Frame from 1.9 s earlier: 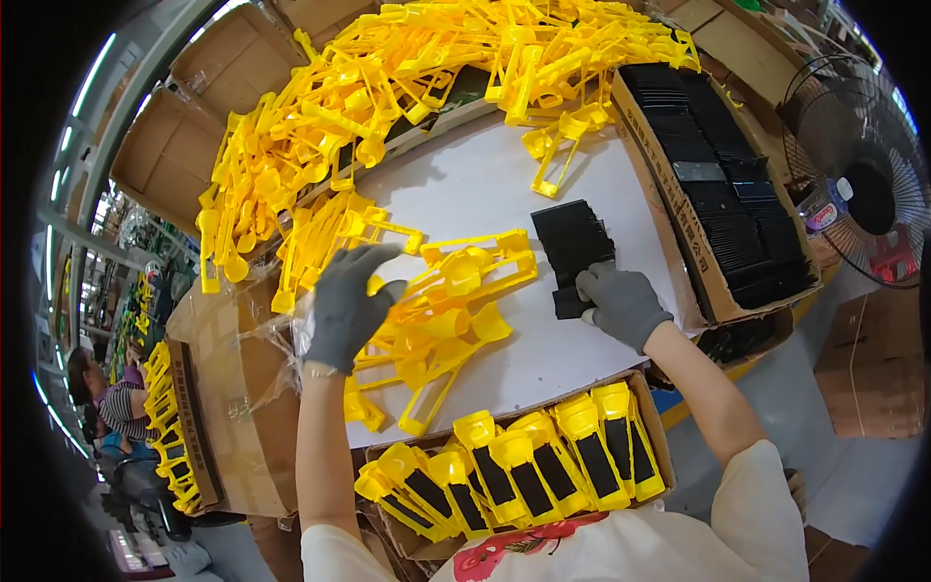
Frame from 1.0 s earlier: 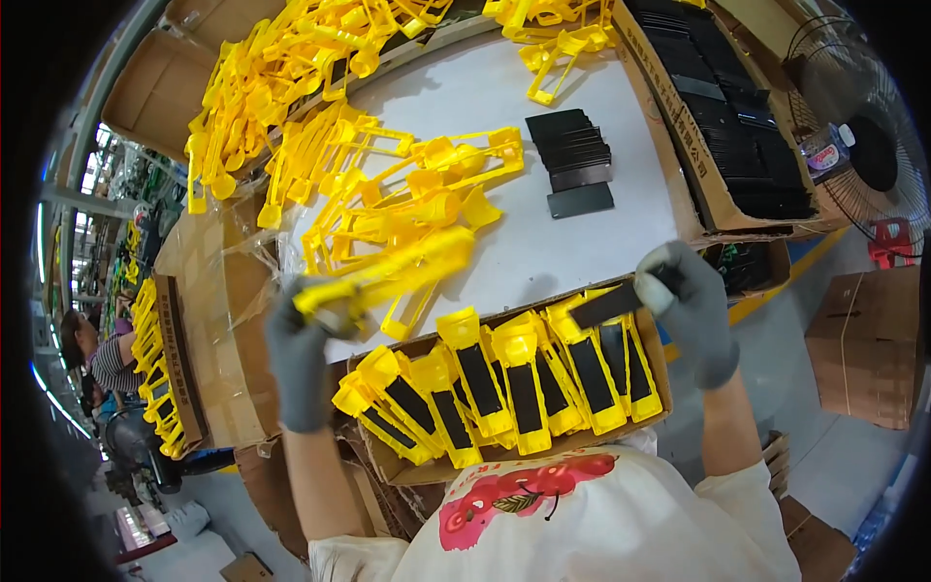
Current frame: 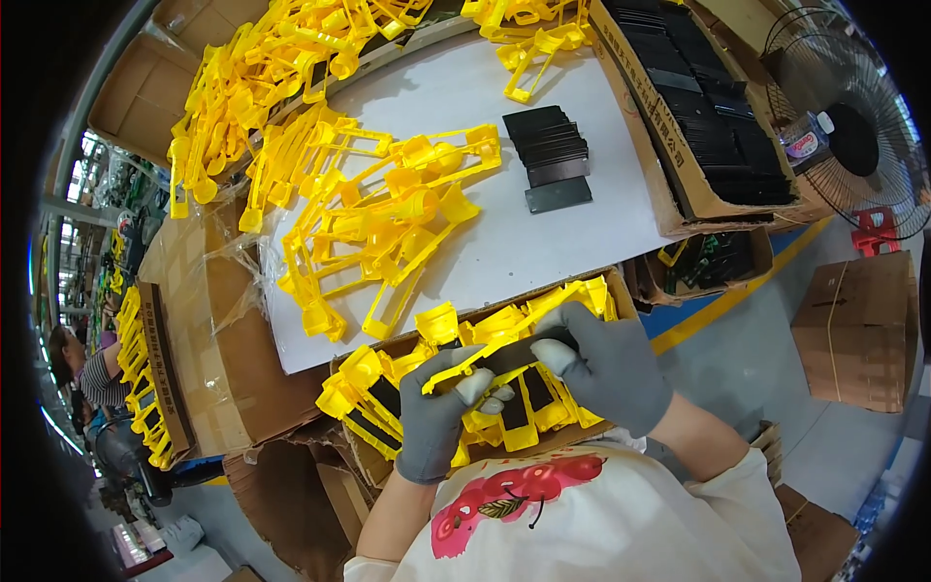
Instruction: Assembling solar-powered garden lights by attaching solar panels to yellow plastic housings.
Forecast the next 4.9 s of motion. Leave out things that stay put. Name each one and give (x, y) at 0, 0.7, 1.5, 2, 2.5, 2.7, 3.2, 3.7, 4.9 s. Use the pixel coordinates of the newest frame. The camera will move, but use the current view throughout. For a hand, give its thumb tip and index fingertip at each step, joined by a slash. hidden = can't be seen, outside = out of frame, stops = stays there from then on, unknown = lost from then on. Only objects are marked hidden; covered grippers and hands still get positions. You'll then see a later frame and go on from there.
cardboard tray of assembled lights: (473, 381) (473, 381) (473, 381) (473, 381) (467, 400) (418, 399) (231, 410) (183, 389) (173, 369)
shallow cardboard tray: hidden hidden (356, 545) (356, 545) (356, 545) (356, 545) (356, 545) (356, 545) (381, 515)
yellow plastic housing: (509, 338) (536, 396) hidden hidden hidden hidden hidden hidden hidden
left hand: (476, 377)/(481, 353) (519, 391)/(504, 373) (497, 320)/(460, 291) (322, 395)/(315, 383) (339, 481)/(361, 436) (316, 505)/(328, 458) (245, 524)/(238, 492) (207, 467)/(205, 446) (427, 539)/(420, 537)
right hand: (529, 355)/(546, 323) (568, 412)/(588, 402) (558, 387)/(563, 339) (626, 301)/(620, 255) (620, 270)/(589, 255) (605, 252)/(568, 249) (248, 200)/(243, 232) (181, 296)/(186, 304) (411, 290)/(388, 304)

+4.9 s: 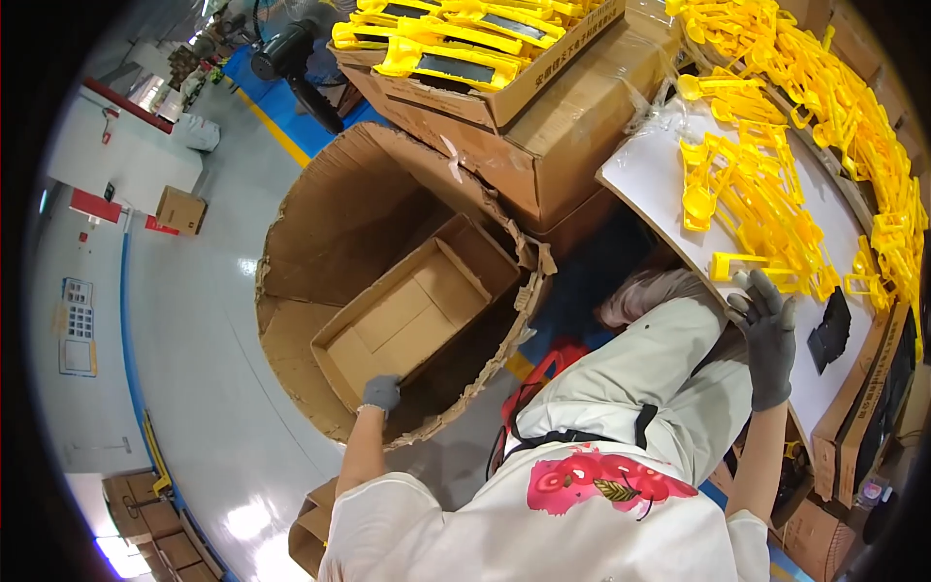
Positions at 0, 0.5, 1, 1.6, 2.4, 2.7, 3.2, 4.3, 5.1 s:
shallow cardboard tray: (400, 323) (318, 296) (462, 340) (716, 395) (712, 387) stops
yellow plastic housing: hidden hidden hidden hidden (810, 273) (834, 272) (765, 347) (768, 379) (759, 397)
black solar panel: hidden hidden hidden hidden (813, 345) (841, 346) (829, 408) (785, 388) hidden
left hand: (403, 384)/(398, 375) (291, 362)/(284, 359) unknown
right hand: (794, 297)/(753, 273) (765, 303)/(738, 287) (780, 373)/(777, 319) (773, 433)/(790, 421) (796, 355)/(800, 346) (823, 356)/(828, 352) (834, 420)/(830, 417) (782, 398)/(785, 393) (768, 417)/(780, 409)

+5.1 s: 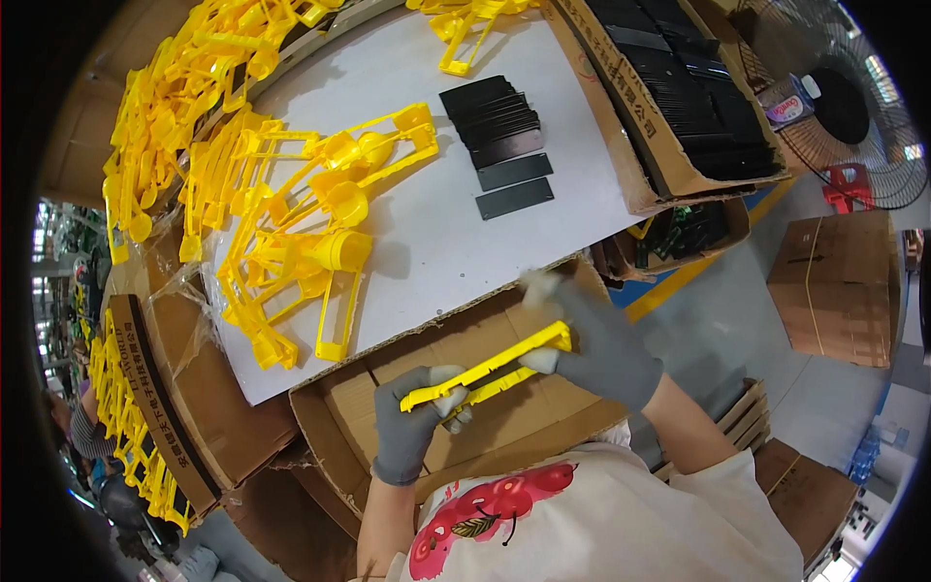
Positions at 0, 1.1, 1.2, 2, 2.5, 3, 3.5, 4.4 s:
yellow plastic housing: (487, 371) (556, 359) stops
yellow plastic housing: hidden hidden (323, 152) (379, 178) (463, 331) (477, 366) (500, 403) (512, 371)
black solar panel: (514, 172) (499, 183) (495, 183) (515, 254) (491, 323) hidden hidden (519, 378)
left hand: (460, 389)/(460, 371) (361, 171)/(362, 144) (332, 167)/(340, 145) (351, 237)/(358, 213) (433, 352)/(440, 323) (450, 382)/(450, 358) (473, 403)/(473, 391) (490, 358)/(455, 348)
right hand: (531, 353)/(539, 313) (497, 215)/(484, 190) (496, 216)/(483, 193) (561, 250)/(553, 230) (529, 313)/(526, 293) (519, 344)/(537, 281) (529, 400)/(546, 390) (528, 202)/(503, 190)

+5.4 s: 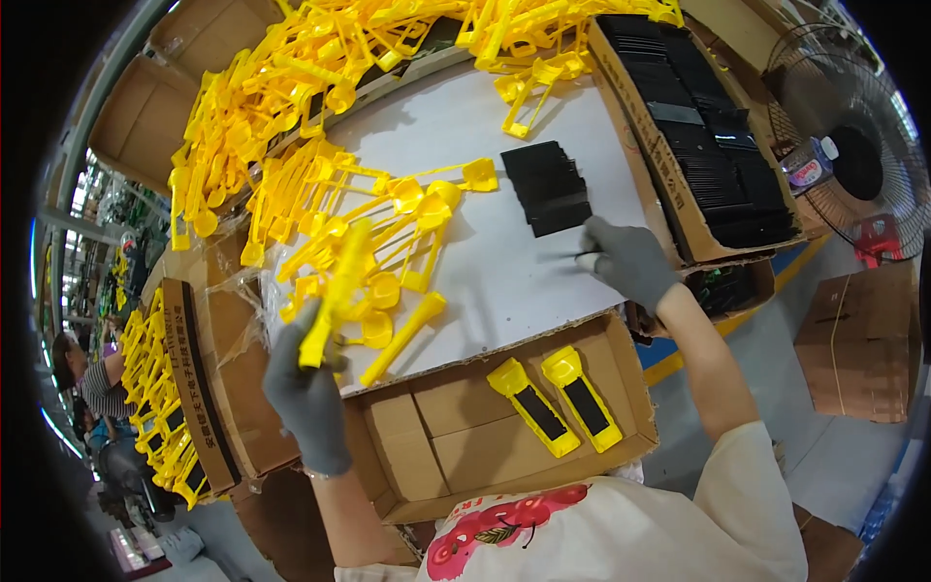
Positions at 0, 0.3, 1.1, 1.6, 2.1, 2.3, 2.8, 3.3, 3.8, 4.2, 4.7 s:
yellow plastic housing: (337, 291) (477, 373) (510, 390) (510, 432) (464, 439) (494, 421) stops
black solar panel: (570, 258) (518, 375) (517, 399) (487, 424) (468, 439) (498, 425) stops
yellow plastic housing: (403, 338) (403, 338) (403, 338) (403, 338) (403, 338) (403, 338) (385, 353) (377, 371) (393, 391) (381, 381) (495, 393)
black solar panel: hidden (557, 228) (557, 228) (557, 228) (557, 228) (552, 226) (557, 232) (556, 307) (549, 343) (543, 376) (518, 391)
left hand: (325, 345)/(321, 311) (447, 396)/(453, 374) (486, 416)/(494, 396) (483, 445)/(485, 426) (443, 433)/(441, 425) (462, 408)/(438, 400) (443, 324)/(466, 299) (336, 356)/(353, 322) (400, 380)/(421, 364) (338, 374)/(327, 354) (464, 402)/(471, 382)
right hand: (582, 257)/(591, 247) (539, 366)/(547, 345) (533, 390)/(540, 374) (552, 421)/(552, 399) (562, 346)/(561, 321) (576, 224)/(577, 205) (582, 242)/(588, 219) (577, 318)/(586, 310) (569, 352)/(577, 342) (568, 382)/(570, 370) (552, 385)/(551, 371)

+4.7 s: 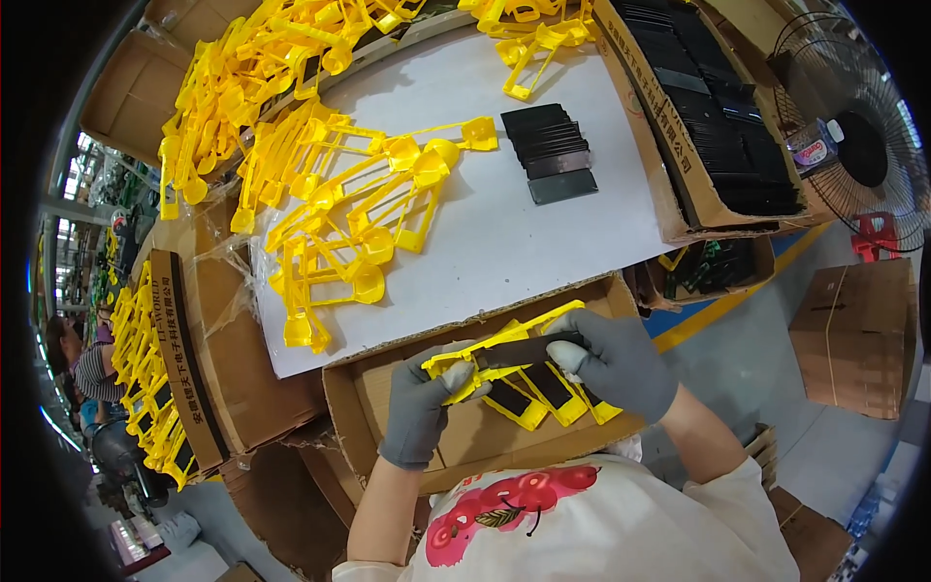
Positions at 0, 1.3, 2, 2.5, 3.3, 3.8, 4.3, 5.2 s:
yellow plastic housing: (502, 349) (504, 410) (448, 367) stops
black solar panel: (524, 351) hidden (449, 368) (461, 377) stops
yellow plastic housing: hidden (302, 306) (302, 306) (313, 321) (489, 331) (512, 345) (501, 399) (434, 402)
black solar panel: (563, 186) (563, 186) (563, 186) (562, 188) (536, 288) (521, 351) (491, 368) (431, 400)
left hand: (465, 364)/(473, 344) (481, 423)/(482, 407) (406, 356)/(393, 351) (307, 339)/(296, 335) (451, 356)/(459, 335) (474, 376)/(482, 353) (475, 413)/(478, 391) (291, 311)/(285, 280)
right hand: (558, 347)/(557, 333) (541, 412)/(551, 399) (567, 296)/(576, 272) (584, 200)/(582, 175) (567, 301)/(567, 279) (544, 349)/(544, 331) (545, 389)/(548, 360) (575, 264)/(576, 246)

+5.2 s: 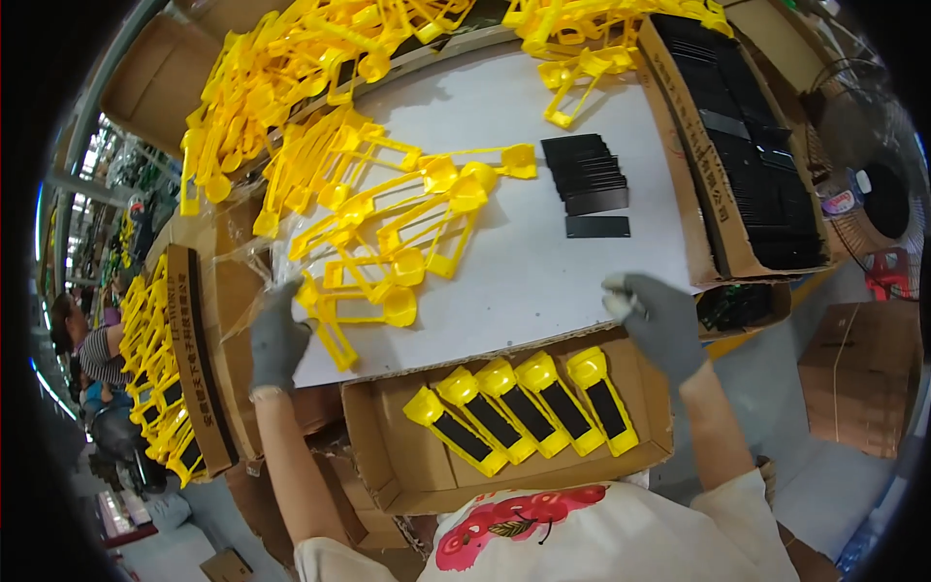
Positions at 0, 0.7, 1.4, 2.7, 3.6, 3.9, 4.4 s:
yellow plastic housing: (327, 323) (312, 346) (517, 392) (424, 450) (450, 475) stops
black solar panel: (598, 227) (600, 260) (538, 400) (428, 455) (428, 453) hidden hidden
yellow plastic housing: (371, 307) (371, 307) (371, 307) (371, 307) (431, 364) (513, 387) (514, 390)
black solar panel: hidden hidden (594, 214) (595, 214) (566, 361) (530, 407) (532, 411)
left hand: (309, 326)/(304, 294) (279, 360)/(279, 347) (475, 417)/(478, 393) (394, 436)/(375, 413) (383, 354)/(373, 332) (469, 416)/(472, 389) (471, 414)/(474, 391)
right hand: (604, 305)/(606, 287) (596, 250)/(603, 237) (573, 397)/(560, 378) (617, 218)/(618, 196) (606, 354)/(604, 339) (561, 398)/(559, 385) (557, 398)/(561, 383)

